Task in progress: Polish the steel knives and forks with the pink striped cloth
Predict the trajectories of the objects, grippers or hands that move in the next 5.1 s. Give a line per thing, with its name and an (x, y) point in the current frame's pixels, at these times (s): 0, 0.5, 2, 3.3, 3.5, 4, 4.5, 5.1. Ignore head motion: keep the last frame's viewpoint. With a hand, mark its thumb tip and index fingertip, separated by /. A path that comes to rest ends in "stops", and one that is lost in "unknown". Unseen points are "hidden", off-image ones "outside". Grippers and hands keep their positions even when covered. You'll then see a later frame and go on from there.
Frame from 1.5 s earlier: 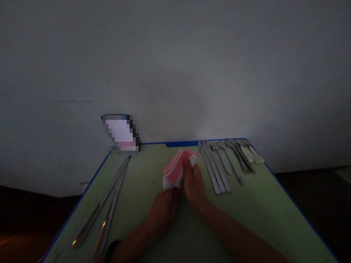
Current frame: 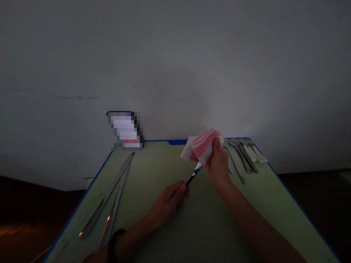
pink and white striped cloth: (202, 146) (184, 158) (183, 182) (198, 191) (210, 190) (210, 188) (212, 192) (199, 201)
steel table knife: (196, 170) (186, 175) (175, 151) (160, 152) (163, 152) (182, 160) (187, 167) (179, 163)
left hand: (186, 184)/(188, 196) (183, 181)/(184, 193) (168, 139)/(170, 141) (136, 137)/(133, 136) (133, 136)/(130, 136) (174, 157)/(170, 158) (177, 163)/(176, 164) (192, 175)/(184, 179)
right hand: (218, 139)/(213, 155) (199, 150)/(196, 168) (181, 164)/(185, 178) (192, 175)/(195, 184) (201, 175)/(206, 184) (201, 174)/(205, 182) (204, 177)/(205, 184) (190, 182)/(194, 190)

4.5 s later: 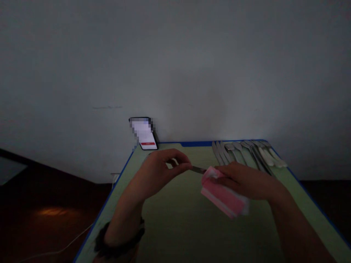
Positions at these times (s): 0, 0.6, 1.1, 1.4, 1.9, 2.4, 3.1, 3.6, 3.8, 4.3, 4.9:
pink and white striped cloth: (224, 194) (211, 202) (226, 189) (227, 176) (199, 195) (190, 190) stops
steel table knife: (199, 169) (191, 166) (185, 162) (182, 148) (165, 150) (185, 160) (218, 173) (216, 172) (216, 172) (221, 169) (217, 171)
left hand: (190, 166)/(189, 167) (203, 178)/(196, 181) (154, 150)/(154, 153) (147, 133)/(150, 136) (148, 134)/(151, 132) (182, 141)/(183, 139) (215, 156)/(212, 158) (212, 158)/(207, 148) (215, 166)/(212, 152) (218, 164)/(215, 151) (202, 163)/(206, 156)
right hand: (215, 180)/(216, 186) (201, 184)/(206, 191) (218, 175)/(221, 184) (221, 163)/(229, 174) (193, 181)/(198, 187) (200, 187)/(190, 172) (231, 182)/(224, 174) (229, 185)/(224, 173) (228, 186)/(223, 172) (229, 185)/(223, 173) (224, 185)/(217, 171)

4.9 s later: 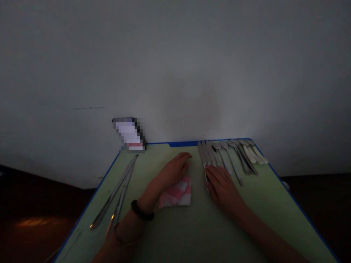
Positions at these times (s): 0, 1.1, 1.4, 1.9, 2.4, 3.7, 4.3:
pink and white striped cloth: (177, 193) (164, 188) (163, 188) (163, 188) (186, 174) (189, 149) (187, 142)
steel table knife: (114, 194) (115, 190) (116, 189) (121, 190) (127, 193) (151, 145) (148, 146)
right hand: (209, 184)/(203, 171) (162, 192)/(159, 177) (162, 191)/(159, 178) (159, 206)/(158, 179) (185, 172)/(187, 178) (207, 126)/(193, 131) (207, 136)/(205, 131)

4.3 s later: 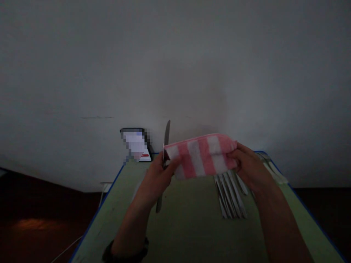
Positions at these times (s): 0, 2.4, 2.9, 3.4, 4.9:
steel table knife: (163, 167) (198, 176) (198, 173) (196, 168) (189, 175)
left hand: (180, 158)/(180, 159) (206, 172)/(205, 188) (205, 172)/(203, 185) (203, 170)/(202, 183) (197, 173)/(203, 190)

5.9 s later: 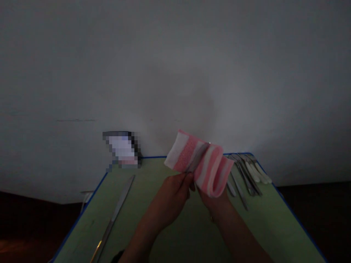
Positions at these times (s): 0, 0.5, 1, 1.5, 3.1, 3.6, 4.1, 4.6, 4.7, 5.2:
pink and white striped cloth: (200, 162) (194, 155) (191, 151) (217, 144) (208, 146) (223, 140) (215, 151) (223, 150) (223, 151) (207, 155)
steel table knife: (186, 175) (181, 182) (187, 174) (196, 181) (194, 176) (183, 168) (181, 170) (192, 183) (192, 183) (188, 180)
left hand: (193, 176)/(192, 194) (197, 176)/(191, 168) (189, 165)/(190, 168) (196, 190)/(198, 200) (191, 184)/(190, 196) (171, 177)/(172, 194) (175, 180)/(171, 194) (185, 192)/(181, 207) (185, 193)/(180, 207) (184, 187)/(181, 201)
right hand: (203, 158)/(198, 158) (209, 149)/(201, 157) (196, 153)/(193, 169) (233, 142)/(218, 148) (225, 146)/(209, 150) (230, 148)/(231, 142) (233, 138)/(218, 132) (230, 145)/(224, 144) (231, 145)/(225, 142) (206, 157)/(206, 161)

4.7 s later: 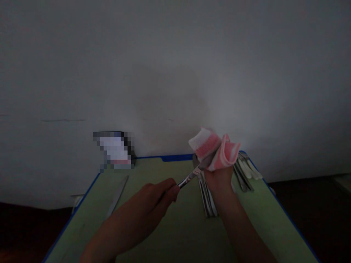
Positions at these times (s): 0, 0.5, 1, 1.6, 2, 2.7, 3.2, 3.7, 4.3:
pink and white striped cloth: (216, 149) (200, 154) (184, 160) (182, 171) (177, 196) (167, 187) (172, 171) (173, 175) (157, 206)
steel table knife: (185, 181) (181, 178) (182, 176) (157, 146) (161, 158) (157, 153) (135, 146) (117, 138) (160, 150)
left hand: (178, 191)/(174, 205) (177, 186)/(174, 200) (184, 185)/(183, 194) (157, 164)/(159, 172) (172, 172)/(160, 182) (170, 173)/(156, 179) (153, 167)/(144, 174) (145, 164)/(142, 164) (160, 178)/(165, 177)
right hand: (222, 143)/(217, 141) (199, 155)/(198, 160) (190, 161)/(189, 162) (187, 160)/(184, 169) (169, 186)/(175, 186) (172, 177)/(177, 180) (200, 161)/(198, 163) (206, 154)/(202, 158) (190, 187)/(188, 161)

